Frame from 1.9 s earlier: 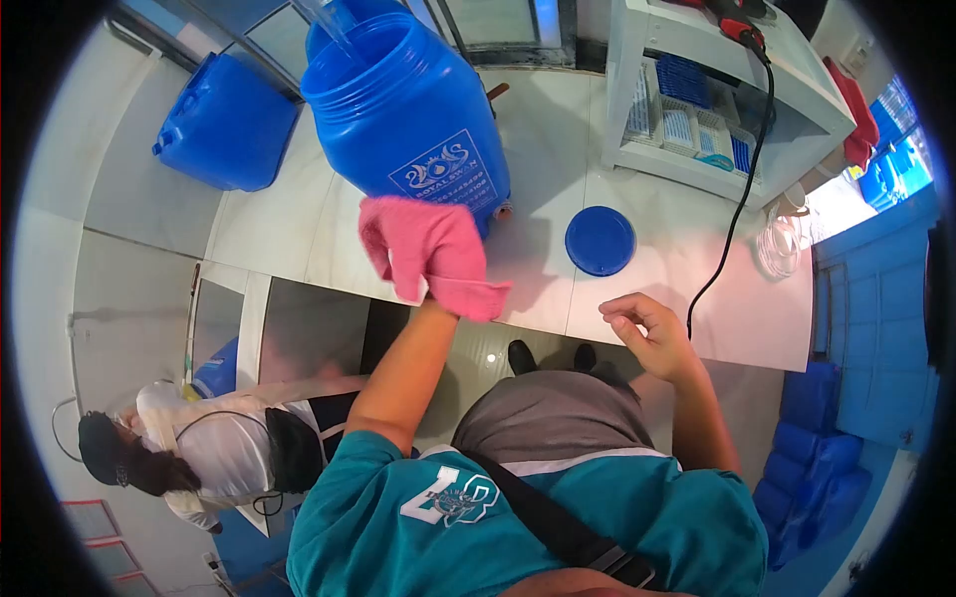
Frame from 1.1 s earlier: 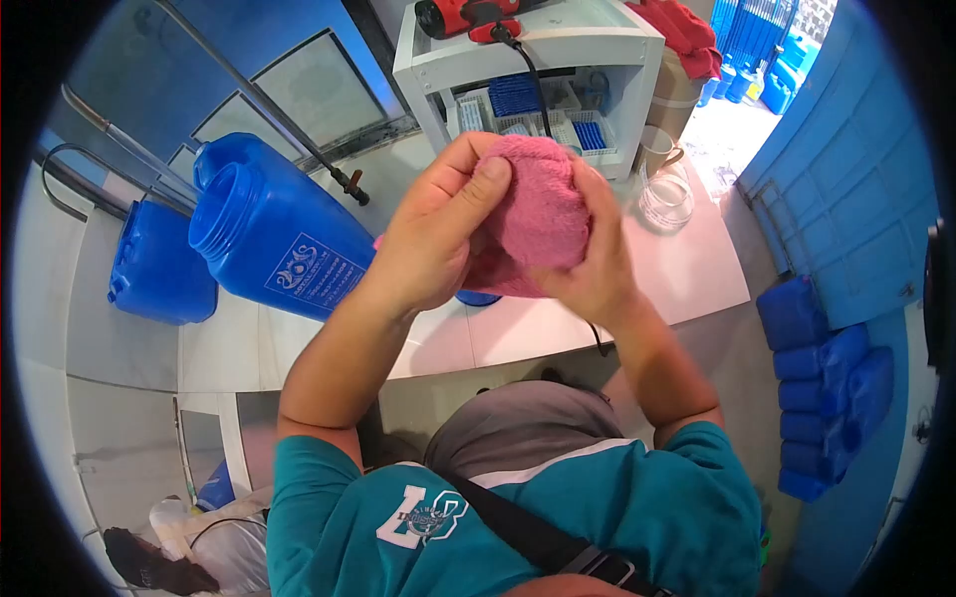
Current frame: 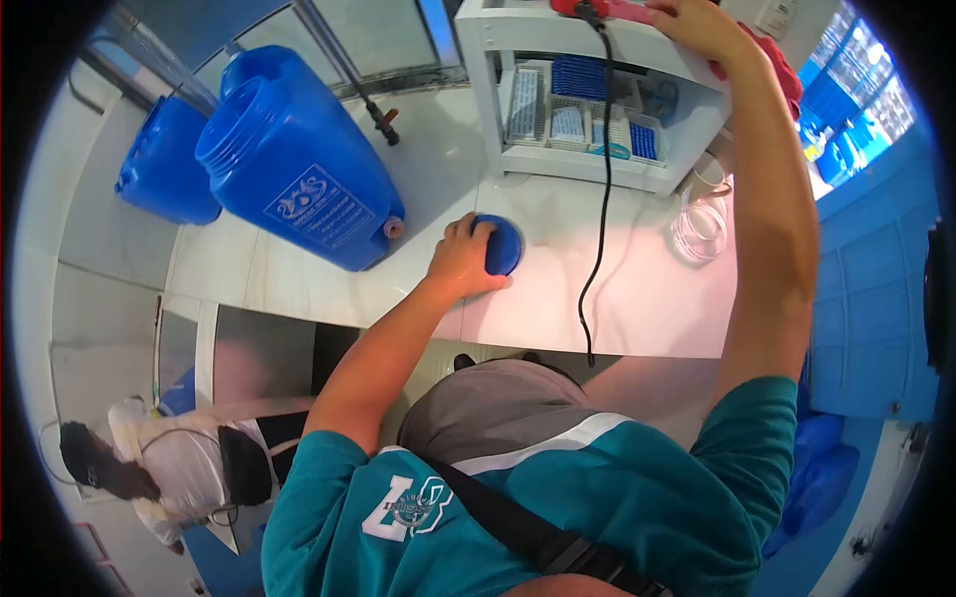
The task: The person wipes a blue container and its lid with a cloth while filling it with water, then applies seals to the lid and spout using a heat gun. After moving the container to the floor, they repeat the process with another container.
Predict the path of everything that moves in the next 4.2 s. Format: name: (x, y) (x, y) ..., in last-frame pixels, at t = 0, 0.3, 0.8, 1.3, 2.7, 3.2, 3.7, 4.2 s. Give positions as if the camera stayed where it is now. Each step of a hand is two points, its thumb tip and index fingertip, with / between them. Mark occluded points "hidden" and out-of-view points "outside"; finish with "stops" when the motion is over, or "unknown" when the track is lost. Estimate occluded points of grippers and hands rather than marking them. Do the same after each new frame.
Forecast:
pink cloth: (635, 10) (696, 37) (680, 16) (424, 139) (390, 135) (504, 140) (585, 210) (592, 133)
round blue lid: (494, 246) (449, 234) (430, 228) (406, 170) (377, 218) (450, 204) (588, 161) (516, 159)
left hand: (504, 283)/(489, 224) (470, 248)/(431, 210) (411, 218)/(418, 199) (323, 154)/(406, 119) (231, 194)/(417, 104) (436, 232)/(450, 165) (516, 239)/(529, 180) (465, 116)/(534, 113)
right hand: (648, 15)/(656, 9) (676, 10)/outside (670, 10)/(673, 16) (426, 197)/(423, 137) (409, 159)/(364, 151) (496, 183)/(487, 149) (481, 291)/(477, 265) (556, 209)/(559, 138)

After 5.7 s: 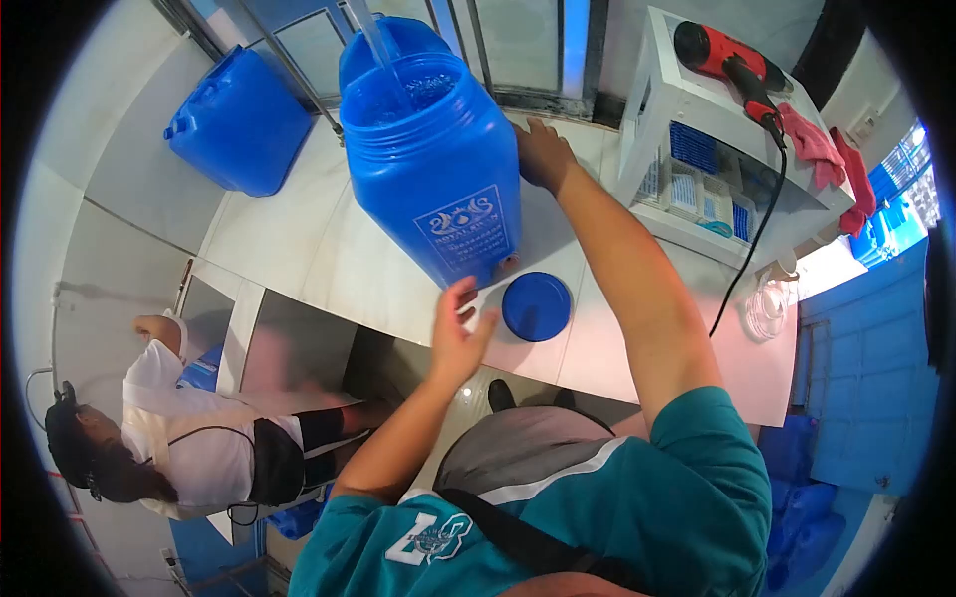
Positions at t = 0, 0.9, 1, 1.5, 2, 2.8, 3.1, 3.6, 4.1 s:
round blue lid: (536, 306) (536, 306) (536, 306) (536, 306) (536, 306) (531, 328) (520, 308) (554, 303) (544, 325)
printed plastic seal band: hidden hidden hidden hidden hidden hidden hidden (616, 241) (637, 275)
orange valve handle: (517, 128) (522, 135) (522, 135) (524, 139) (521, 152) (530, 154) stops
left hand: (493, 310)/(471, 281) (403, 15)/(392, 22) (391, 8)/(390, 14) (340, 138)/(343, 132) (547, 343)/(529, 294) (550, 329)/(547, 295) (550, 291)/(552, 285) (565, 243)/(579, 268) (584, 297)/(577, 302)
right hand: (517, 150)/(509, 125) (601, 280)/(602, 257) (636, 285)/(636, 269) (538, 170)/(533, 145) (538, 178)/(537, 157) (658, 169)/(662, 165) (693, 128)/(698, 124) (620, 291)/(616, 278) (679, 249)/(661, 251)

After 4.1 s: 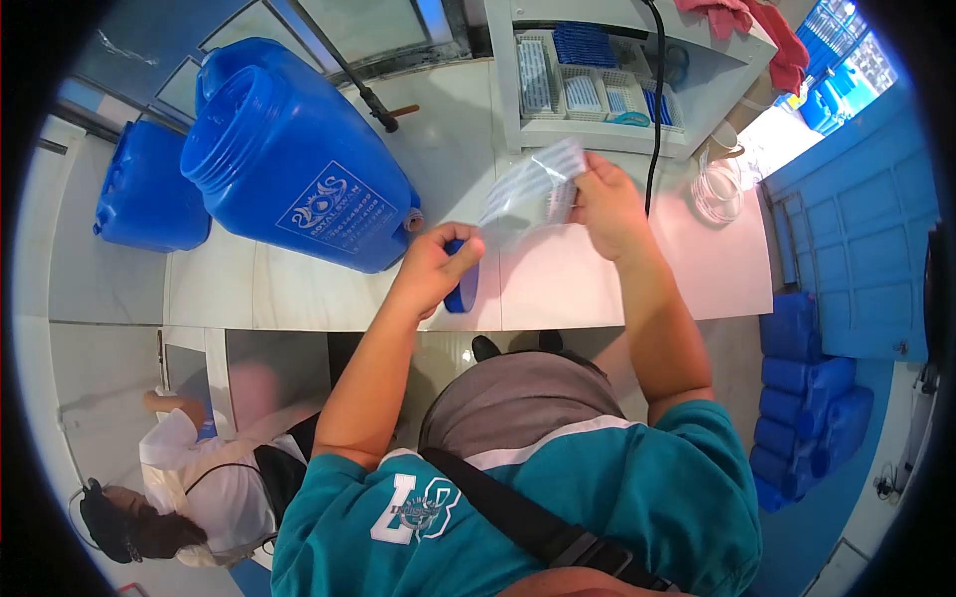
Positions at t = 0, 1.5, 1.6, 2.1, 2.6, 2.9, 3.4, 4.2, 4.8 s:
round blue lid: (462, 275) (407, 231) (410, 231) (423, 256) (372, 293) (308, 303) (169, 307) (166, 305) (198, 285)
printed plastic seal band: (530, 194) (406, 291) (408, 291) (379, 263) (303, 314) (316, 374) (192, 333) (184, 352) (219, 324)
red and black heat gun: outside outside outside outside outside outside (590, 33) (504, 310) (505, 228)
left hand: (478, 235)/(480, 242) (338, 276)/(365, 227) (337, 275)/(366, 226) (404, 348)/(389, 261) (342, 382)/(325, 289) (257, 392)/(262, 324) (158, 405)/(141, 342) (160, 414)/(143, 326) (165, 377)/(154, 317)
right hand: (567, 151)/(552, 160) (472, 287)/(451, 227) (473, 275)/(455, 228) (438, 244)/(401, 159) outside outside (655, 213)/(526, 136) (527, 337)/(501, 296) (531, 299)/(498, 262)

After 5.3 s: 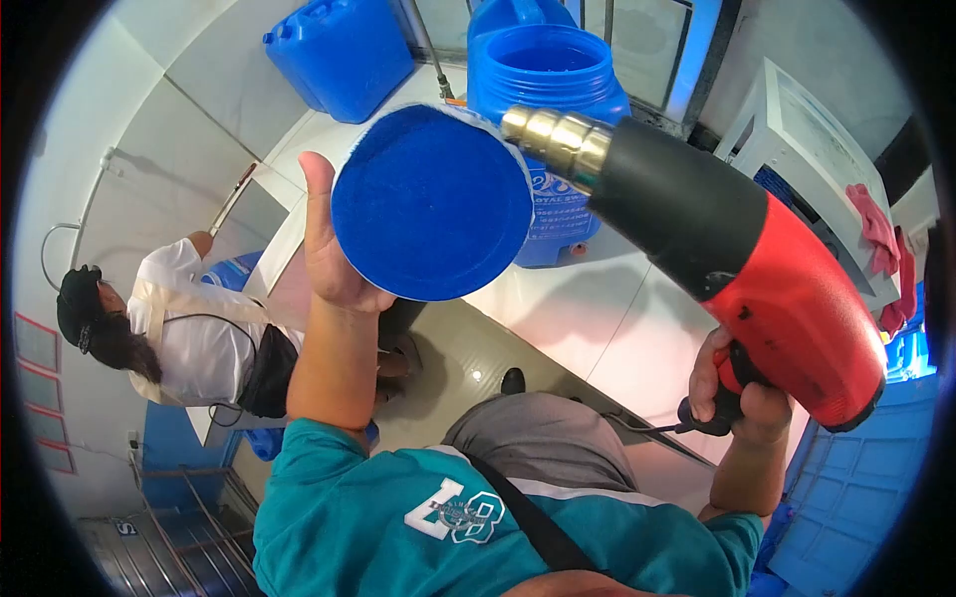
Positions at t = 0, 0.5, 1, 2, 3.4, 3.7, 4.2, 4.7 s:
round blue lid: (432, 206) (451, 150) (467, 135) (556, 64) (541, 57) stops
printed plastic seal band: (448, 116) (454, 178) (465, 199) (565, 85) (555, 92) (541, 88) (561, 92) (540, 93)
red and black heat gun: (735, 254) (741, 302) (782, 290) (830, 105) (828, 143) stops
left hand: (293, 162)/(403, 129) (384, 181)/(418, 118) (385, 150)/(396, 83) (623, 44)/(578, 9) (527, 93)/outside (527, 104)/outside (545, 112)/outside (519, 67)/outside
right hand: (756, 394)/(715, 322) (768, 400)/(727, 343) (780, 402)/(757, 339) (834, 142)/(849, 136) (577, 20)/(560, 18) (597, 59)/(617, 49) (599, 34)/(578, 19) (600, 40)/(577, 37)

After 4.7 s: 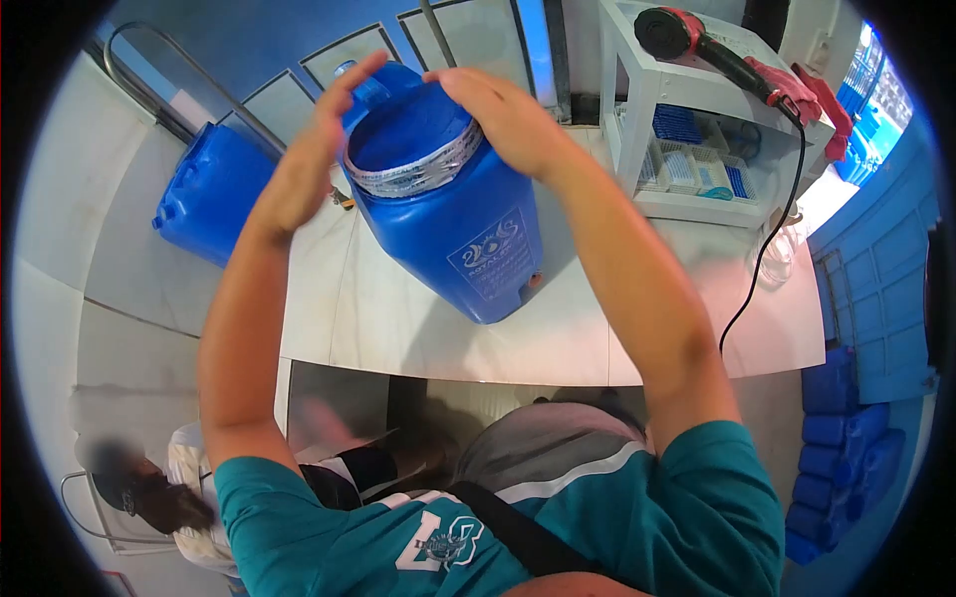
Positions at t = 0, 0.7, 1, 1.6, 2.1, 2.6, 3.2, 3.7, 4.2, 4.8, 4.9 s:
round blue lid: (409, 131) (357, 269) (533, 504) (658, 466) (742, 371) (838, 331) stops
blue water container with white logo: (453, 206) (519, 329) (654, 487) (626, 469) (740, 397) (821, 366) stops
printed plastic seal band: (423, 173) (420, 298) (615, 509) (636, 477) (762, 391) hidden hidden hidden hidden hidden hidden
left hand: (391, 168)/(383, 58) (420, 176)/(397, 184) (567, 512)/(571, 506) (617, 478)/(610, 462) (746, 399)/(743, 390) (798, 404)/(793, 404) (763, 432)/(761, 432) (761, 536)/(759, 535) (750, 540)/(749, 538) (737, 549)/(735, 547) (736, 552)/(735, 551)
right hand: (448, 88)/(426, 95) (585, 371)/(581, 333) (685, 429)/(654, 412) (757, 596)/(763, 595) outside (742, 541)/(734, 540) (599, 582)/(588, 581) (615, 526)/(607, 521) (605, 550)/(597, 543) (624, 515)/(614, 509) (626, 528)/(617, 522)

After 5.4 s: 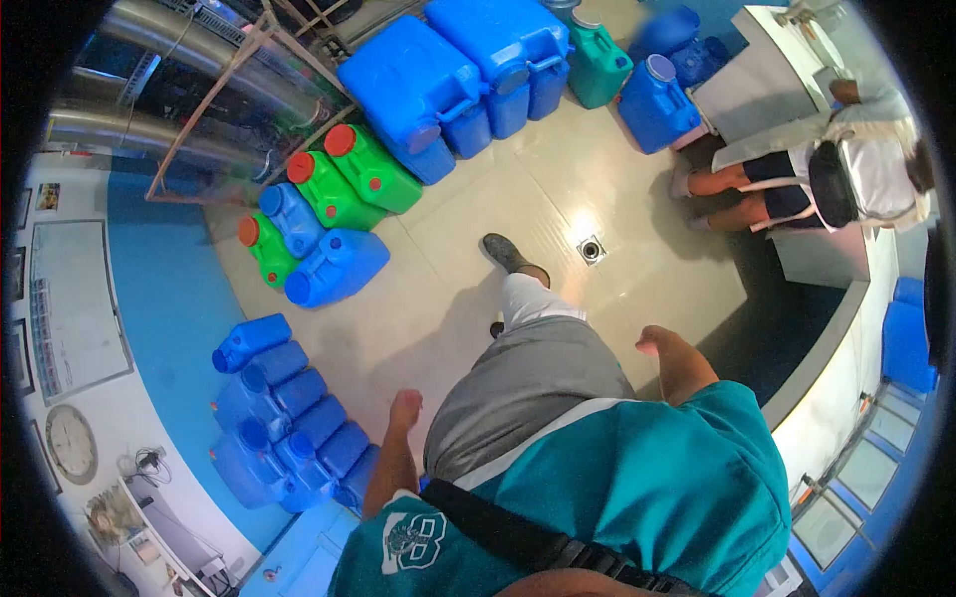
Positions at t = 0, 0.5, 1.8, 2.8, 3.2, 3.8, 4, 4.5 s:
blue water container with red spout: (408, 82) (408, 82) (430, 468) outside (828, 549) (856, 502) (853, 502) (861, 509)
left hand: (420, 393)/(416, 395) (399, 403)/(399, 404) (529, 502)/(516, 514) (798, 550)/(812, 559) unknown
right hand: (638, 349)/(646, 350) (464, 134)/(466, 125) (462, 477)/(411, 473) outside (837, 560)/(836, 556) (734, 591)/(729, 588) (720, 591)/(715, 589) (708, 582)/(702, 580)

